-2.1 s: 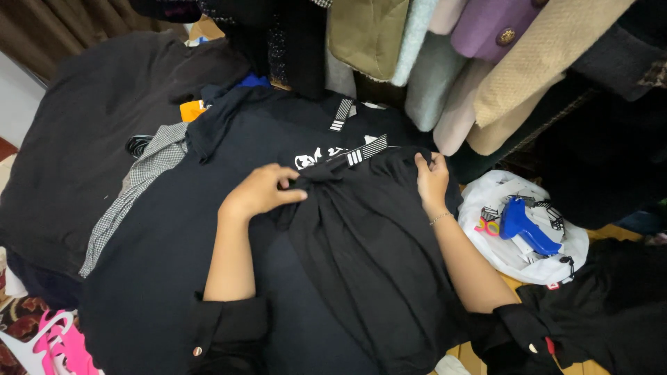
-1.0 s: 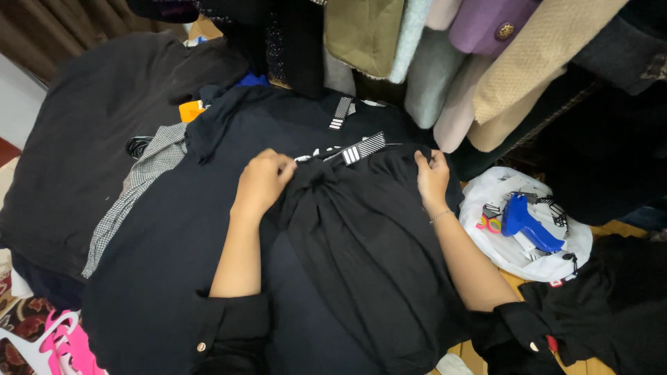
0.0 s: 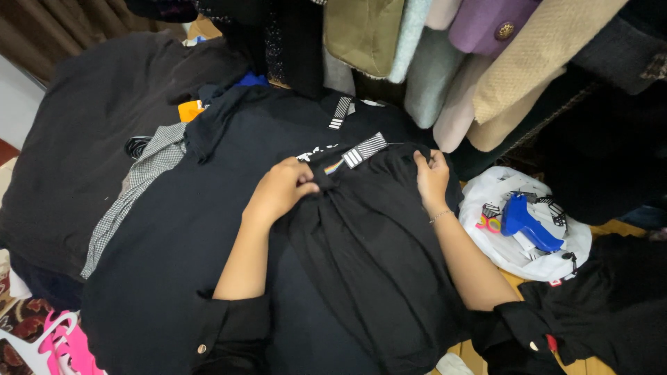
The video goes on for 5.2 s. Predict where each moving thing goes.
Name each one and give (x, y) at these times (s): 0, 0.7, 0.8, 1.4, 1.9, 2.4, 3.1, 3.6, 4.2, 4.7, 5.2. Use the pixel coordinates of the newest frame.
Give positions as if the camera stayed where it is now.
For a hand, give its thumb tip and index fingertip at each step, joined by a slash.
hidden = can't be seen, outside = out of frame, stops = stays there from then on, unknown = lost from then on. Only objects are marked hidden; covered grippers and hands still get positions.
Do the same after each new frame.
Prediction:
black T-shirt with small white logo and striped tag: (373, 255) (375, 255) (373, 252) (363, 229) (363, 231) (361, 232) (366, 226) (358, 218) (348, 217) (323, 217) (297, 214)
left hand: (317, 192)/(311, 180) (266, 152)/(269, 143) (256, 134)/(258, 125) (308, 124)/(297, 91) (306, 108)/(301, 101) (312, 115)/(311, 97) (319, 104)/(315, 97) (300, 168)/(291, 152) (286, 222)/(277, 226) (230, 250)/(200, 217) (119, 227)/(116, 218)
right hand: (419, 154)/(420, 156) (406, 161)/(408, 161) (413, 147)/(418, 154) (389, 137)/(420, 113) (398, 141)/(427, 116) (394, 140)/(430, 113) (393, 129)/(405, 119) (397, 135)/(399, 121) (321, 260)/(323, 244) (291, 290)/(289, 281) (247, 286)/(231, 271)

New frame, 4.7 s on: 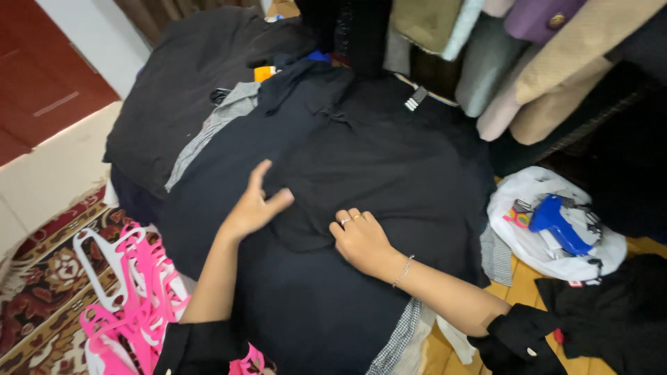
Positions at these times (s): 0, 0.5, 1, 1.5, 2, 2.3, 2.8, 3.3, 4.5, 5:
black T-shirt with small white logo and striped tag: (375, 182) (352, 176) (341, 177) (312, 211) (319, 206) (319, 206) (326, 187) (326, 178) (330, 176) (325, 181)
left hand: (292, 191)/(270, 160) (205, 157)/(204, 149) (189, 171)/(183, 169) (144, 166)/(152, 158) (261, 150)/(269, 136) (374, 154)/(380, 142) (405, 138)/(414, 125) (428, 143)/(426, 124) (462, 198)/(476, 187) (464, 200)/(479, 166)
right hand: (338, 238)/(337, 230) (301, 226)/(290, 209) (361, 257)/(357, 251) (299, 326)/(282, 320) (342, 253)/(331, 239) (446, 173)/(438, 163) (463, 166)/(467, 172) (546, 156)/(547, 158) (459, 120)/(456, 107) (456, 124)/(468, 115)

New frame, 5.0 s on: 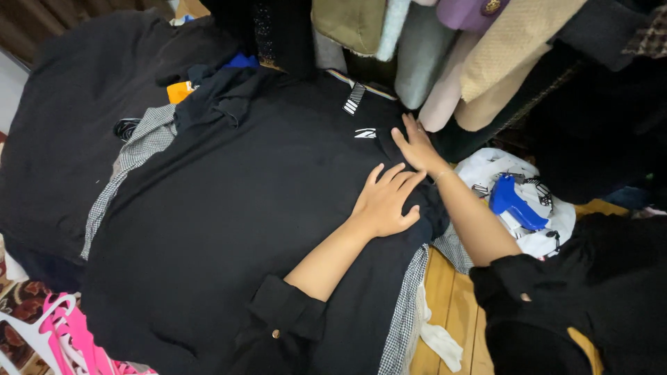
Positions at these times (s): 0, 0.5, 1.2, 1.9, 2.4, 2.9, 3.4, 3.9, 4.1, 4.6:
black T-shirt with small white logo and striped tag: (266, 216) (267, 218) (272, 214) (273, 207) (267, 206) (264, 207) (265, 208) (266, 238) stops
left hand: (416, 209)/(424, 172) (371, 154)/(345, 135) (272, 108)/(253, 95) (266, 88)/(252, 74) (263, 80)/(247, 91) (306, 89)/(297, 84) (311, 90)/(295, 84) (391, 201)/(373, 163) (390, 211)/(373, 168) (386, 224)/(371, 192)
right hand: (394, 128)/(404, 115) (387, 130)/(404, 118) (392, 129)/(406, 119) (394, 129)/(406, 118) (394, 127)/(405, 117) (392, 130)/(404, 118) (393, 131)/(404, 120) (393, 133)/(405, 122) (390, 137)/(404, 125) (364, 180)/(371, 157)

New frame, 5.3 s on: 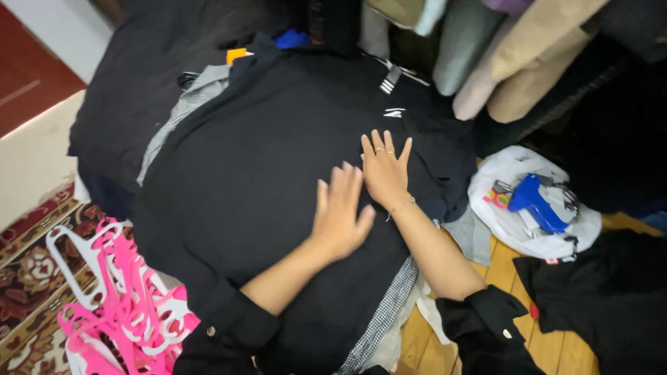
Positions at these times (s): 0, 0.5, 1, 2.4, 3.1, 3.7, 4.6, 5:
left hand: (369, 210)/(358, 171) (273, 130)/(252, 114) (242, 111)/(226, 99) (180, 157)/(160, 147) (191, 216)/(175, 197) (193, 205)/(182, 191) (342, 185)/(319, 156) (392, 183)/(386, 151)
right hand: (364, 157)/(365, 138) (295, 175)/(296, 146) (249, 189)/(248, 151) (213, 253)/(197, 214) (220, 281)/(203, 248) (217, 295)/(200, 263) (353, 164)/(362, 139) (394, 153)/(412, 131)

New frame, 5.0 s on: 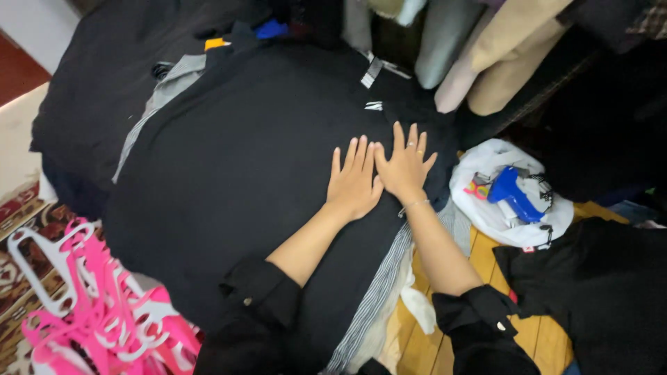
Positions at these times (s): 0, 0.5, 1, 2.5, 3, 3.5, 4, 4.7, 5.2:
left hand: (378, 179)/(371, 146) (377, 179)/(372, 146) (504, 221)/(506, 194) (538, 275)/(531, 250) (534, 272)/(532, 245) (530, 269)/(531, 246) (530, 270)/(529, 247) (542, 275)/(537, 251) (533, 269)/(534, 249)
right hand: (378, 148)/(397, 126) (379, 153)/(397, 129) (472, 239)/(502, 207) (515, 264)/(529, 237) (517, 265)/(529, 237) (521, 267)/(528, 237) (517, 260)/(528, 239) (523, 264)/(529, 239) (520, 266)/(530, 239)

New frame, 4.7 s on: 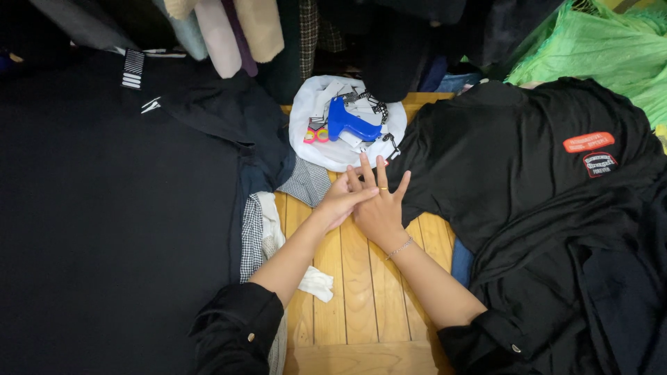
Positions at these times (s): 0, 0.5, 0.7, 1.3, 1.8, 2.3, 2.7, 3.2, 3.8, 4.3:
left hand: (376, 189)/(367, 167) (370, 187)/(367, 166) (370, 184)/(366, 165) (373, 194)/(368, 166) (373, 190)/(363, 164) (373, 186)/(366, 166) (365, 170)/(366, 164) (358, 170)/(363, 165) (368, 189)/(353, 151) (369, 193)/(349, 154)
right hand: (358, 190)/(348, 166) (358, 192)/(350, 166) (359, 193)/(348, 165) (353, 187)/(350, 163) (354, 189)/(349, 163) (354, 189)/(349, 164) (359, 188)/(350, 162) (360, 194)/(353, 160) (430, 153)/(383, 136) (432, 155)/(372, 141)

